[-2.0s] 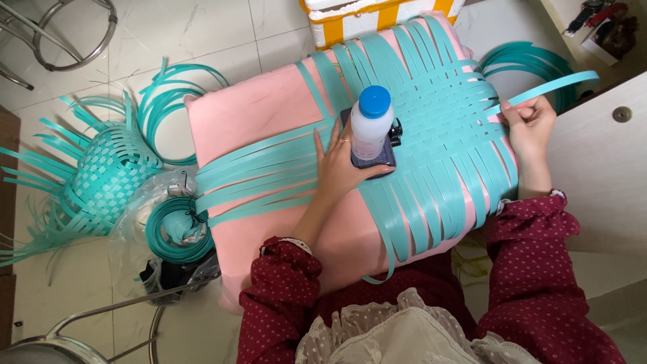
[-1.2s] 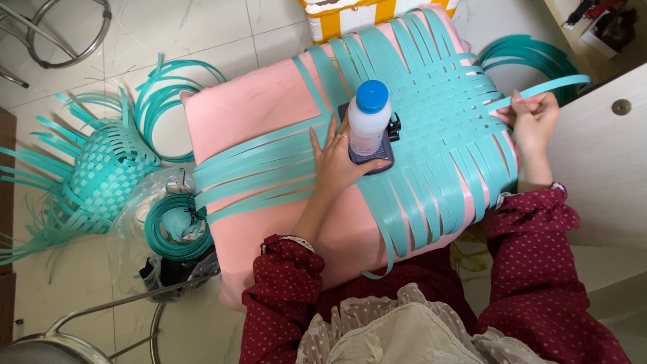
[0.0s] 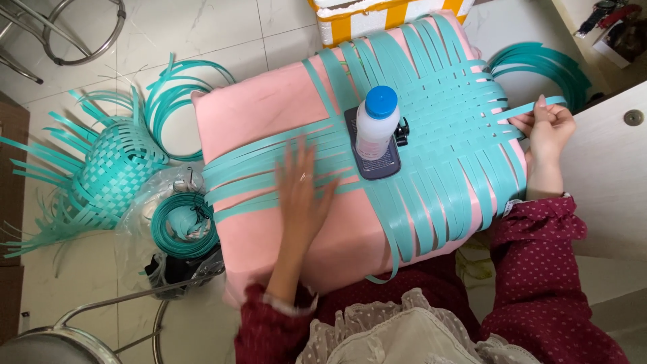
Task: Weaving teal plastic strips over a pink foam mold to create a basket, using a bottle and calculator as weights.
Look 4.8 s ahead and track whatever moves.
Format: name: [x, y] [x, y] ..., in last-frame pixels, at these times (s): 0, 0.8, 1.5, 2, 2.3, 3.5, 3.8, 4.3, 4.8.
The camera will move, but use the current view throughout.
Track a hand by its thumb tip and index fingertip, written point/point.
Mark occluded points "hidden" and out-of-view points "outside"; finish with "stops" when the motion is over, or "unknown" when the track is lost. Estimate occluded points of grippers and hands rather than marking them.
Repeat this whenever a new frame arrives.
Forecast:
teal plastic strip: [526, 108] [525, 108] [518, 127] hidden hidden hidden hidden hidden hidden
left hand: [337, 177]/[313, 144] [306, 226]/[280, 199] [307, 227]/[273, 200] [311, 220]/[286, 194] [304, 223]/[281, 197] [203, 195]/[176, 183] [197, 192]/[177, 193] [293, 157]/[268, 130] [378, 187]/[350, 113]
right hand: [541, 98]/[542, 114] [550, 95]/[542, 111] [507, 125]/[533, 113] [418, 188]/[412, 162] [427, 179]/[419, 153] [285, 196]/[266, 177] [285, 197]/[266, 178] [320, 218]/[301, 201] [419, 132]/[414, 106]

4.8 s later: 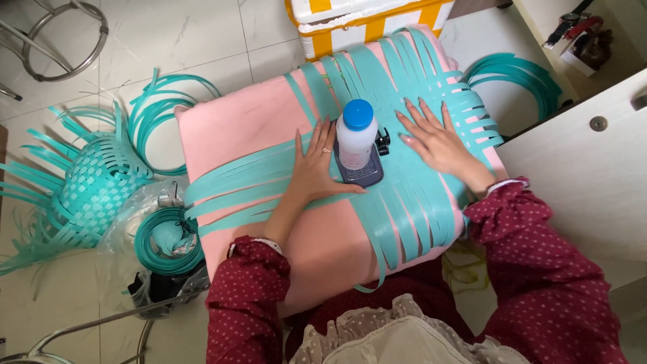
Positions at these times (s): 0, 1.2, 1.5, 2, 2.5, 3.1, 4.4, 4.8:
white bottle with blue cap: [357, 135] [315, 146] [317, 146] [322, 144] stops
dark calculator: [361, 166] [331, 172] [333, 172] stops
flat woven teal strip panel: [407, 140] [369, 150] [372, 147] stops
black claw clip: [383, 143] [347, 152] [349, 151] stops
left hand: [366, 194]/[335, 123] [332, 203]/[306, 133] [334, 201]/[308, 134] [339, 201]/[307, 131] stops
right hand: [403, 139]/[397, 115] [399, 112]/[417, 71] [402, 111]/[426, 68] [417, 98]/[425, 77] [424, 95]/[434, 74] [435, 91]/[427, 94] [447, 88]/[438, 82] [338, 166]/[339, 92]

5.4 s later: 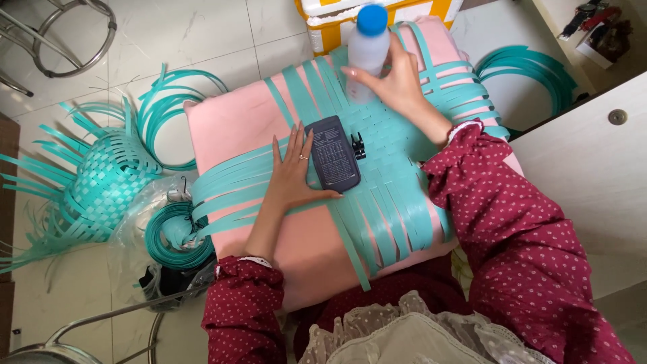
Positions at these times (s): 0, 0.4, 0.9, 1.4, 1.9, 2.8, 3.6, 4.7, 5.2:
white bottle with blue cap: [367, 55] [346, 70] stops
dark calculator: [333, 155] [333, 155] [324, 159] [259, 122] [283, 116] stops
left hand: [341, 197]/[311, 130] [342, 197]/[309, 128] [226, 138]/[218, 125] [167, 193]/[198, 194] [156, 202]/[149, 199] [144, 257]/[166, 214] [143, 233]/[164, 199] [264, 197]/[238, 168] [276, 214]/[228, 174]
right hand: [346, 72]/[368, 39] [359, 76]/[415, 30] [329, 204]/[316, 188] [297, 136]/[276, 130] [275, 188]/[259, 161] [256, 190]/[243, 164] [277, 188]/[264, 162] [288, 186]/[275, 158] [287, 193]/[274, 159]

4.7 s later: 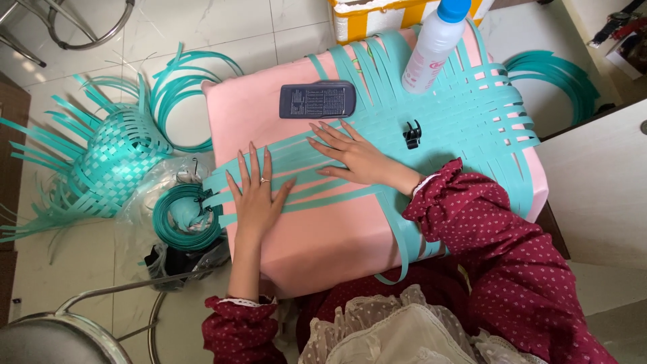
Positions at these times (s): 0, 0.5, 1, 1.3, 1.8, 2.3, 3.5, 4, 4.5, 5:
teal plastic strip: hidden hidden hidden hidden hidden hidden hidden hidden [528, 128] [544, 112]
left hand: [294, 181]/[269, 150] [306, 199]/[259, 155] [340, 231]/[317, 196] [339, 228]/[315, 191] [342, 225]/[317, 190] [324, 211]/[293, 179] [318, 208]/[288, 179] [323, 209]/[295, 179] stops
right hand: [319, 172]/[307, 142] [316, 180]/[306, 143] [316, 180]/[304, 143] [316, 190]/[305, 143] [320, 164]/[309, 142] [321, 176]/[309, 143] [433, 100]/[426, 99] [545, 118]/[528, 141] [529, 120]/[522, 134] [536, 107]/[543, 120]

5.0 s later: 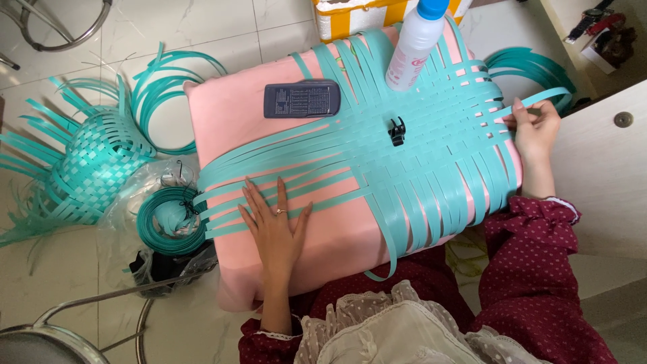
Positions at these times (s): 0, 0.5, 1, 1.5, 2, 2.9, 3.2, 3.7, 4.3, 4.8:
teal plastic strip: [524, 104] [527, 99] [535, 100] [536, 99] [540, 99] [543, 100] [543, 100] [540, 102] stops
left hand: [309, 207]/[280, 178] [306, 207]/[276, 178] [306, 207]/[274, 178] [307, 207]/[271, 180] [318, 195]/[275, 165] [413, 198]/[378, 126] [413, 197]/[379, 125] [413, 198]/[379, 126] [274, 211]/[258, 186] [278, 214]/[264, 193]
right hand: [516, 100]/[523, 112] [499, 106]/[526, 105] [509, 101]/[525, 99] [515, 99]/[527, 98] [515, 99]/[526, 98] [518, 101]/[531, 102] [522, 101]/[535, 100] stops

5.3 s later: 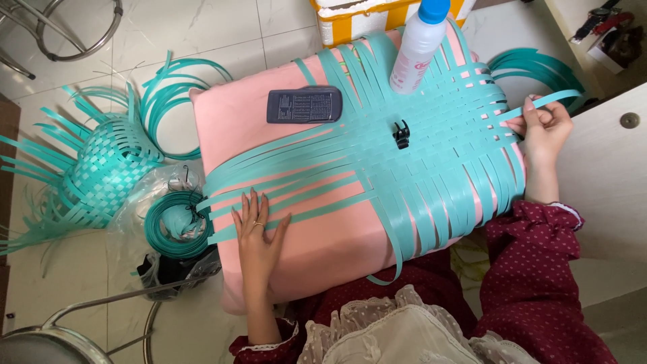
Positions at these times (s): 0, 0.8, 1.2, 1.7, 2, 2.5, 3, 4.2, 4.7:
teal plastic strip: [536, 104] [510, 124] hidden hidden hidden hidden hidden hidden hidden
teal plastic strip: hidden hidden [500, 106] [515, 98] [518, 95] [516, 95] [508, 101] hidden hidden
left hand: [287, 220]/[264, 194] [289, 220]/[266, 195] [219, 215]/[201, 206] [164, 235]/[206, 203] [147, 250]/[183, 202] [221, 222]/[188, 201] [220, 216]/[184, 207] [216, 217]/[188, 207] [215, 231]/[208, 233]
right hand: [527, 101]/[529, 102] [500, 123]/[508, 108] [503, 105]/[506, 123] [505, 97]/[510, 111] [506, 96]/[512, 108] [504, 98]/[510, 106] [500, 109]/[503, 109] [512, 128]/[516, 122] [511, 128]/[518, 120]

